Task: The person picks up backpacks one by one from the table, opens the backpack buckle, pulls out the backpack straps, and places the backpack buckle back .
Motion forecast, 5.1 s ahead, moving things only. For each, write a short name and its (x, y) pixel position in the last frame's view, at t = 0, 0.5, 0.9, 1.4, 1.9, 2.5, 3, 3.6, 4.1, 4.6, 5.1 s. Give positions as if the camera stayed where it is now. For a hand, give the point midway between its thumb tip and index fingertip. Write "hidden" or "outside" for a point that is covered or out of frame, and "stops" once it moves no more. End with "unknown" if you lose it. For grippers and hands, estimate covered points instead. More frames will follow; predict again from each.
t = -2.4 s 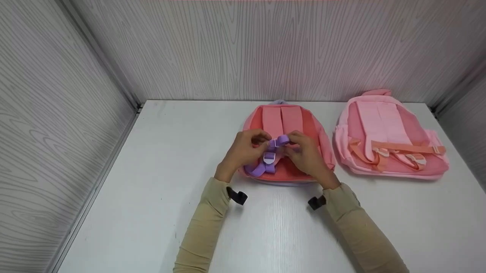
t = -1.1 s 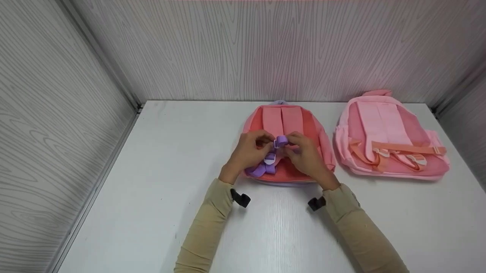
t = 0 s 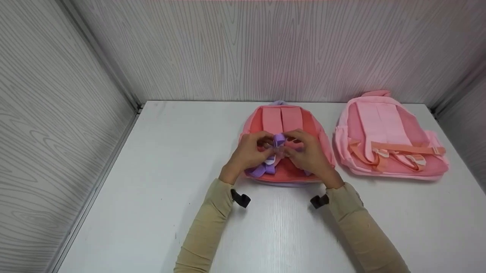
purple backpack strap with white slider buckle: (278, 141) (278, 141) (279, 142) (279, 142) (277, 142) (280, 140) (284, 142) (290, 139) (294, 139) (297, 146) (297, 146)
right hand: (278, 138) (279, 137) (275, 138) (276, 137) (278, 136) (280, 133) (284, 131) (295, 127) (311, 126) (320, 138) (320, 138)

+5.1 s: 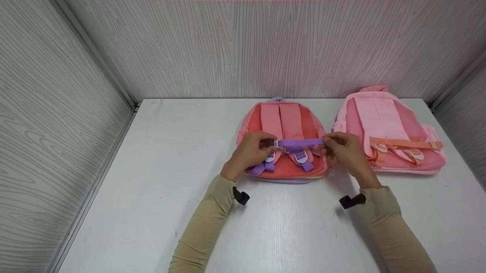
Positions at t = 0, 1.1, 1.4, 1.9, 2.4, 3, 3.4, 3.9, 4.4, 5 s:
purple backpack strap with white slider buckle: (296, 143) (298, 142) (299, 142) (300, 142) (302, 143) (306, 142) (309, 142) (313, 143) (316, 143) (319, 143)
left hand: (274, 141) (281, 139) (283, 138) (287, 139) (294, 139) (301, 139) (304, 139) (309, 139) (314, 140) (318, 139)

